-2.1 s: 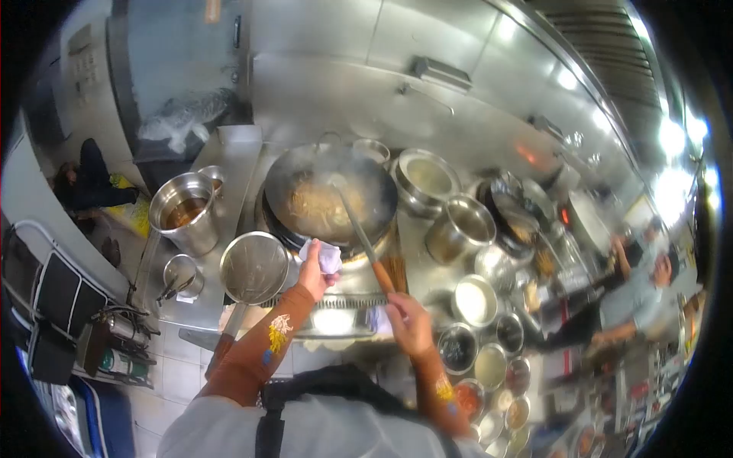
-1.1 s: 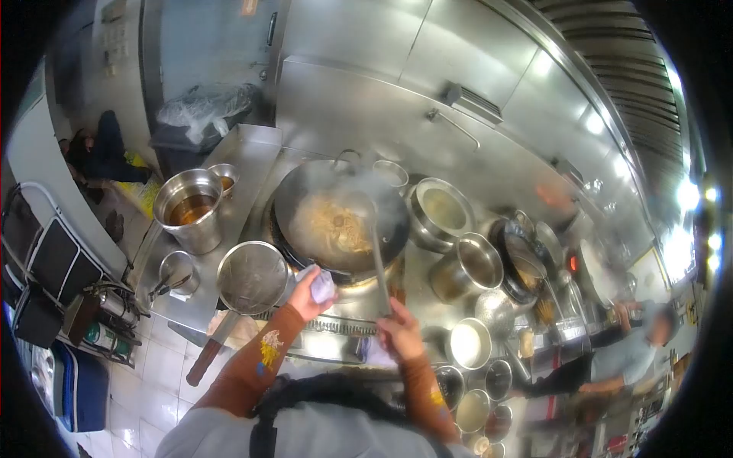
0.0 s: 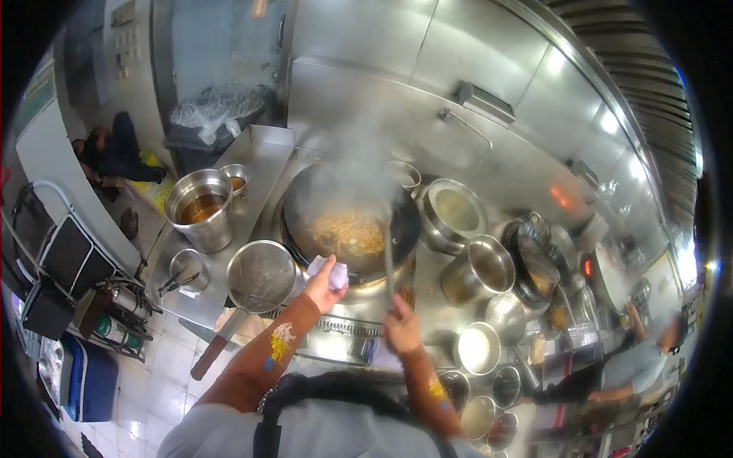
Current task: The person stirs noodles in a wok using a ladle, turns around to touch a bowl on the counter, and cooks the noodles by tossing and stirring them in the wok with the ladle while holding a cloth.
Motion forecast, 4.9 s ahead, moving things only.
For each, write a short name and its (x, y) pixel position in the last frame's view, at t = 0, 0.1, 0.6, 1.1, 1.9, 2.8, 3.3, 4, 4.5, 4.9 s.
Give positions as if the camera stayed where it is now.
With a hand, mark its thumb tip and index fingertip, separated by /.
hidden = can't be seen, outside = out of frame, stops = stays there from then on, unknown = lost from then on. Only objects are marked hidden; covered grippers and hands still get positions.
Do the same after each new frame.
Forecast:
black wok: (350, 219) (350, 219) (352, 220) (350, 218) (348, 232) (345, 214) (348, 216) (346, 230) (354, 236) (352, 240)
long-handled metal ladle: (388, 261) (382, 265) (367, 265) (395, 282) (400, 304) (418, 271) (393, 235) (404, 297) (403, 290) (398, 260)
folded lilac cloth: (332, 274) (333, 273) (338, 272) (341, 274) (341, 288) (346, 273) (347, 273) (346, 295) (342, 310) (336, 324)
stir-fried noodles: (346, 232) (343, 228) (345, 235) (352, 236) (348, 239) (341, 222) (341, 223) (359, 233) (370, 207) (359, 209)
left hand: (332, 255)/(339, 267) (335, 255)/(342, 268) (338, 258)/(344, 264) (343, 267)/(346, 270) (341, 284)/(345, 285) (347, 266)/(350, 267) (347, 266)/(350, 267) (346, 278)/(351, 281) (340, 294)/(349, 298) (337, 308)/(340, 309)
right hand: (387, 318)/(396, 297) (388, 322)/(396, 301) (390, 318)/(389, 292) (433, 352)/(431, 324) (449, 368)/(441, 339) (433, 327)/(439, 305) (388, 276)/(397, 260) (463, 367)/(456, 339) (449, 348)/(438, 318) (428, 332)/(429, 300)

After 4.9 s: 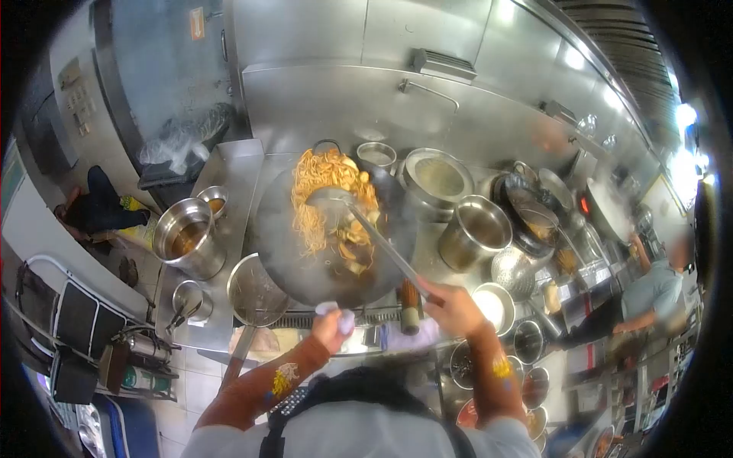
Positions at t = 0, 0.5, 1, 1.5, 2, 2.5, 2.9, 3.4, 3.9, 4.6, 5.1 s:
black wok: (336, 232) (330, 209) (329, 209) (329, 210) (336, 223) (337, 228) (339, 225) (334, 224) (342, 228) (331, 210) (324, 209)
long-handled metal ladle: (381, 243) (402, 227) (368, 219) (385, 248) (380, 256) (379, 248) (375, 245) (404, 278) (391, 265) (414, 241) (366, 225)
folded lilac cloth: (340, 318) (339, 267) (339, 266) (340, 267) (343, 299) (342, 313) (344, 305) (335, 277) (332, 281) (336, 267) (338, 266)
stir-fried noodles: (333, 200) (330, 221) (323, 220) (339, 236) (334, 214) (338, 199) (342, 211) (334, 232) (345, 228) (334, 222) (315, 218)
left hand: (338, 303)/(341, 302) (336, 257)/(339, 258) (337, 258)/(342, 260) (338, 260)/(340, 260) (339, 291)/(343, 291) (337, 304)/(342, 303) (339, 295)/(344, 296) (330, 268)/(337, 271) (327, 273)/(337, 277) (334, 258)/(335, 258) (335, 258)/(339, 259)
right hand: (429, 307)/(422, 276) (405, 287)/(413, 262) (376, 265)/(381, 241) (429, 306)/(416, 279) (430, 312)/(416, 284) (426, 303)/(413, 277) (419, 299)/(411, 272) (470, 327)/(456, 299) (443, 310)/(425, 284) (442, 294)/(443, 269) (377, 266)/(383, 247)

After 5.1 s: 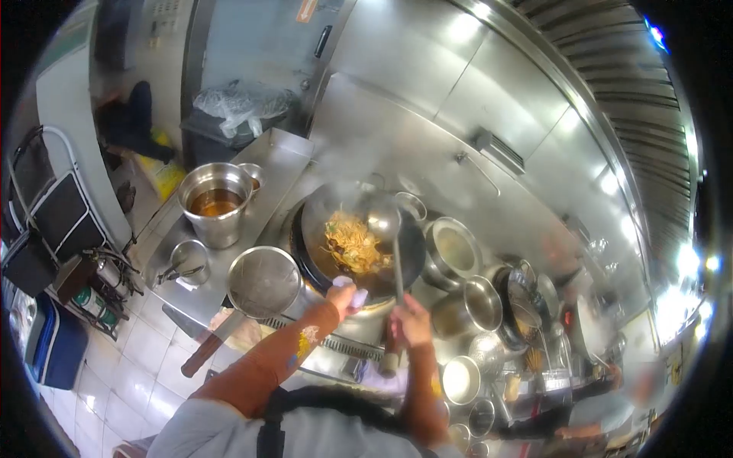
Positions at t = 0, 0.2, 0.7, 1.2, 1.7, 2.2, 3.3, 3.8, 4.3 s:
black wok: (362, 238) (361, 237) (360, 238) (367, 240) (370, 249) (363, 272) (376, 258) (373, 246) (366, 241)
long-handled metal ladle: (397, 269) (383, 252) (417, 286) (396, 265) (422, 313) (419, 312) (414, 307) (405, 305) (400, 272)
folded lilac cloth: (353, 293) (352, 293) (354, 293) (353, 294) (350, 302) (337, 350) (346, 309) (354, 296) (356, 295)
stir-fried noodles: (353, 243) (351, 242) (353, 254) (357, 253) (375, 272) (391, 238) (379, 261) (371, 249) (355, 243)
left hand: (354, 286)/(355, 287) (355, 286)/(355, 287) (355, 286)/(355, 286) (354, 285)/(356, 287) (350, 295)/(351, 294) (340, 334)/(345, 338) (348, 300)/(350, 301) (356, 284)/(359, 290) (360, 286)/(364, 290)
right hand: (394, 308)/(403, 293) (386, 294)/(393, 279) (400, 335)/(412, 318) (396, 309)/(402, 291) (441, 374)/(443, 347) (441, 367)/(438, 342) (409, 372)/(424, 348) (392, 356)/(406, 338) (398, 316)/(405, 300)

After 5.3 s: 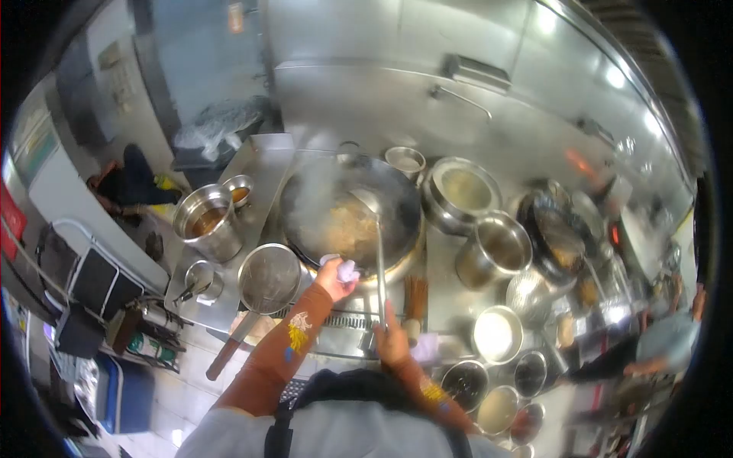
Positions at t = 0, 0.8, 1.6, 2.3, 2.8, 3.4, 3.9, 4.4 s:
black wok: (350, 212) (360, 217) (347, 212) (342, 213) (337, 212) (341, 225) (350, 228) (348, 235)
long-handled metal ladle: (380, 261) (387, 268) (378, 260) (367, 208) (376, 258) (385, 262) (383, 245) (390, 242)
folded lilac cloth: (344, 269) (341, 268) (343, 270) (344, 268) (345, 269) (344, 288) (344, 306) (341, 322)
stir-fried noodles: (349, 228) (358, 234) (342, 229) (343, 228) (341, 223) (341, 223) (346, 211) (346, 198)
left hand: (343, 259)/(350, 264) (339, 254)/(351, 263) (343, 257)/(351, 263) (344, 259)/(352, 263) (344, 259)/(353, 262) (342, 280)/(351, 283) (340, 295)/(347, 295) (340, 306)/(347, 307)
right hand: (378, 327)/(392, 301) (378, 330)/(396, 305) (378, 328)/(391, 302) (375, 248)/(381, 227) (421, 305)/(412, 278) (433, 313)/(425, 284) (425, 296)/(417, 270) (422, 302)/(424, 273)

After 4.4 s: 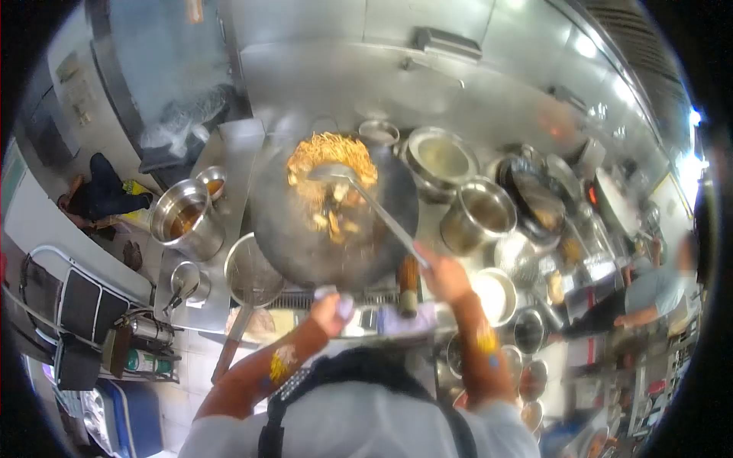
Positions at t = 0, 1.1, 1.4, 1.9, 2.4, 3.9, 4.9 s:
black wok: (336, 213) (334, 189) (343, 191) (343, 192) (341, 189) (320, 189) (320, 204)
long-handled metal ladle: (384, 215) (377, 245) (380, 245) (380, 242) (379, 242) (331, 192) (398, 253)
folded lilac cloth: (340, 303) (335, 248) (333, 248) (334, 248) (334, 248) (336, 245) (339, 263)
stir-fried noodles: (332, 175) (328, 191) (340, 196) (341, 196) (338, 195) (311, 199) (320, 210)
left hand: (336, 287)/(344, 287) (330, 236)/(338, 239) (328, 235)/(337, 240) (329, 237)/(339, 241) (331, 237)/(339, 242) (333, 238)/(342, 240) (333, 249)/(343, 251)
right hand: (423, 272)/(421, 243) (384, 313)/(396, 290) (388, 314)/(401, 289) (386, 314)/(400, 289) (386, 313)/(399, 289) (362, 234)/(360, 212) (466, 295)/(453, 268)

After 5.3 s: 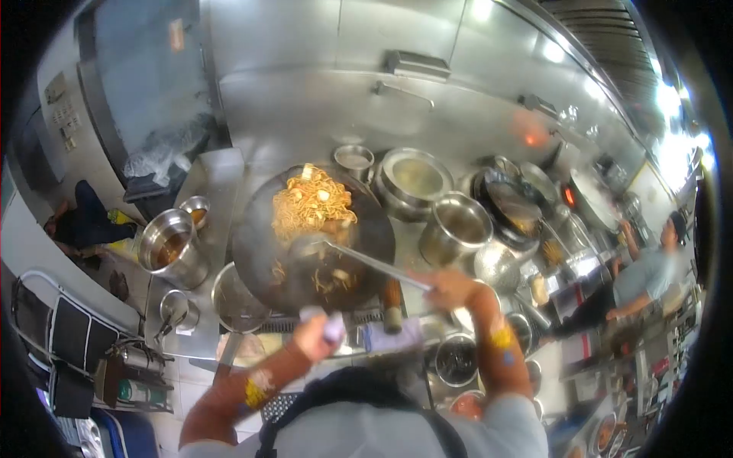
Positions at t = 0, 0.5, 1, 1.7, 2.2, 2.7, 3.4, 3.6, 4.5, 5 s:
black wok: (313, 240) (318, 236) (305, 220) (300, 215) (312, 214) (333, 215) (313, 215) (309, 213) (306, 226) (313, 239)
long-handled metal ladle: (372, 263) (363, 250) (383, 266) (343, 216) (349, 261) (357, 261) (375, 244) (355, 246) (375, 277) (368, 269)
folded lilac cloth: (329, 326) (319, 285) (308, 273) (316, 268) (316, 270) (314, 270) (314, 270) (314, 271) (316, 287) (326, 320)
stir-fried noodles: (313, 207) (319, 213) (303, 225) (294, 224) (314, 224) (329, 234) (315, 229) (308, 228) (311, 228) (314, 206)
left hand: (318, 302)/(329, 302) (313, 278)/(323, 280) (305, 266)/(310, 267) (312, 262)/(314, 262) (312, 262)/(315, 262) (310, 257)/(316, 262) (311, 259)/(321, 264) (313, 261)/(320, 264) (313, 274)/(319, 274) (316, 298)/(326, 297)
right hand: (423, 292)/(406, 267) (415, 276)/(397, 259) (446, 307)/(430, 280) (353, 256)/(361, 235) (391, 304)/(379, 279) (369, 322)/(372, 294) (374, 292)/(383, 270) (359, 294)/(365, 273) (440, 326)/(424, 295) (420, 309)/(403, 283)

